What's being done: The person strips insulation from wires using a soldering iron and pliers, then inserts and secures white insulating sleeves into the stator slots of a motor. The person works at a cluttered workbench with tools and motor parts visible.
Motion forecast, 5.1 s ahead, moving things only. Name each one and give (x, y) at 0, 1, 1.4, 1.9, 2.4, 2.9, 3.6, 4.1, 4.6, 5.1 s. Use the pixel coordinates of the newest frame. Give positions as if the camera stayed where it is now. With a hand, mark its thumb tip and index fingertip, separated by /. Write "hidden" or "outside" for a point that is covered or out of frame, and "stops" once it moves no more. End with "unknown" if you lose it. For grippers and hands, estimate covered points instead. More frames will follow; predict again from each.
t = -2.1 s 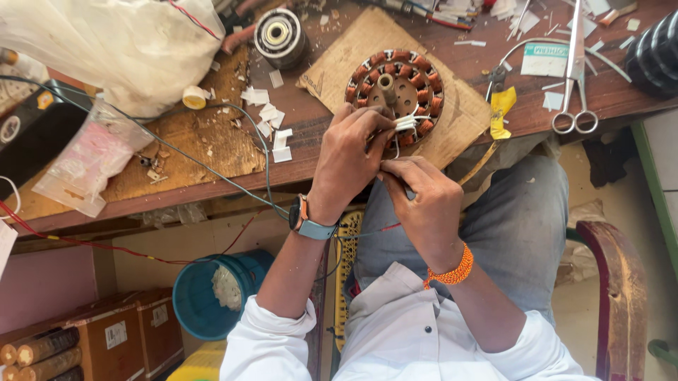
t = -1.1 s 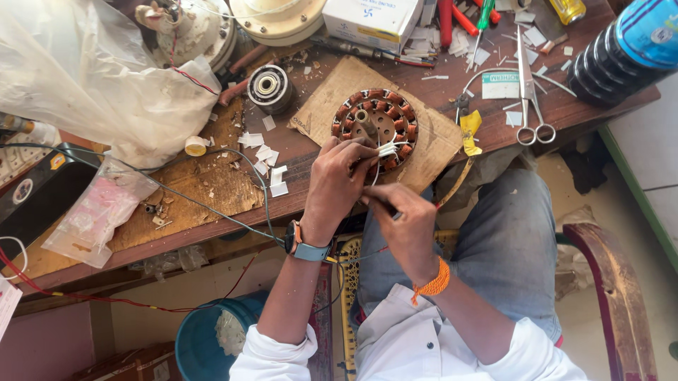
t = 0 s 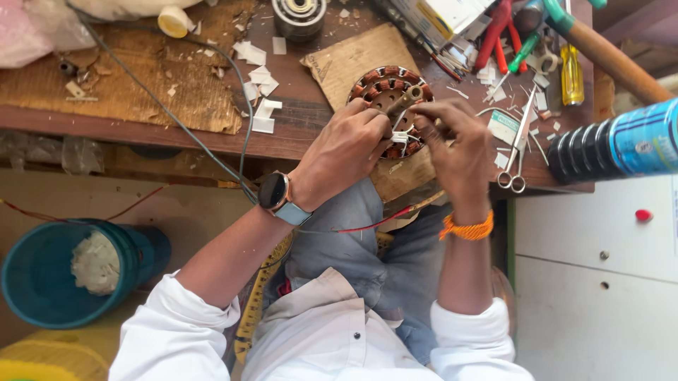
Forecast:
right hand: (412, 122)/(415, 110) (425, 129)/(413, 108) (404, 140)/(402, 125) (397, 148)/(400, 137) (402, 143)/(399, 126) (399, 142)/(391, 131) (409, 131)/(404, 115) (404, 132)/(393, 120) (395, 151)/(386, 138) (404, 124)/(407, 120)

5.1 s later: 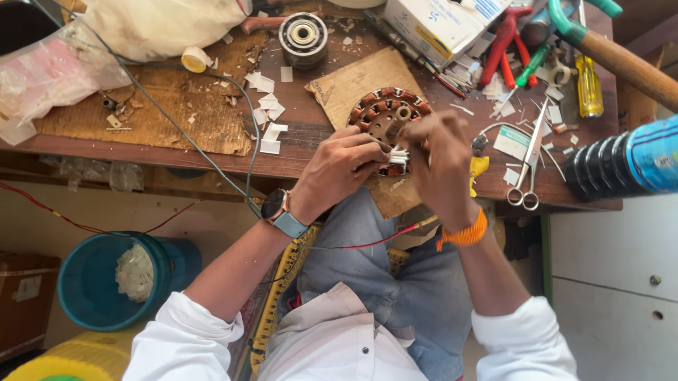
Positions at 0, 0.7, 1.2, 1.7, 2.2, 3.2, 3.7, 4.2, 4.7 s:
left hand: (383, 168)/(382, 161) (382, 166)/(383, 158) (370, 159)/(372, 142) (357, 151)/(373, 143) (371, 154)/(383, 139) (380, 153)/(383, 143) (385, 165)/(388, 141) stops
right hand: (406, 142)/(408, 138) (398, 162)/(403, 146) (428, 148)/(422, 133) (418, 151)/(413, 136) (411, 154)/(409, 140) (412, 156)/(410, 142) (429, 151)/(423, 131) (434, 144)/(433, 114) (428, 148)/(426, 118)

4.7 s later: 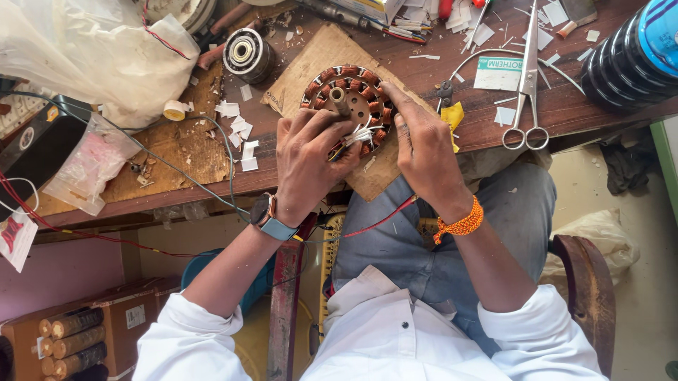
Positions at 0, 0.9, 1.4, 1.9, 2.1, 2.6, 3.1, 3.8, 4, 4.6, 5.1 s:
plastic bottle with blue label: (636, 59) (636, 59) (636, 59) (604, 2) (572, 21) stops
white-sleeved wire bundle: (361, 134) (368, 137) (366, 139) (359, 140) (352, 135) (361, 143) (364, 143) (365, 144) (364, 146) (368, 143) (374, 144)
left hand: (357, 146)/(352, 124) (369, 152)/(363, 127) (362, 150)/(361, 129) (358, 150)/(350, 122) (332, 146)/(320, 125) (337, 147)/(324, 140) (345, 140)/(334, 144) (345, 151)/(356, 135) (344, 151)/(355, 135) (351, 157)/(355, 127) (364, 153)/(360, 134)
right hand: (398, 115)/(386, 84) (394, 126)/(381, 91) outside (591, 61)/outside (573, 112)/(601, 81) (372, 134)/(369, 122) (372, 137)/(374, 128) (372, 135)/(369, 130) (369, 138)/(367, 125) (379, 133)/(375, 126) (376, 133)/(370, 126)

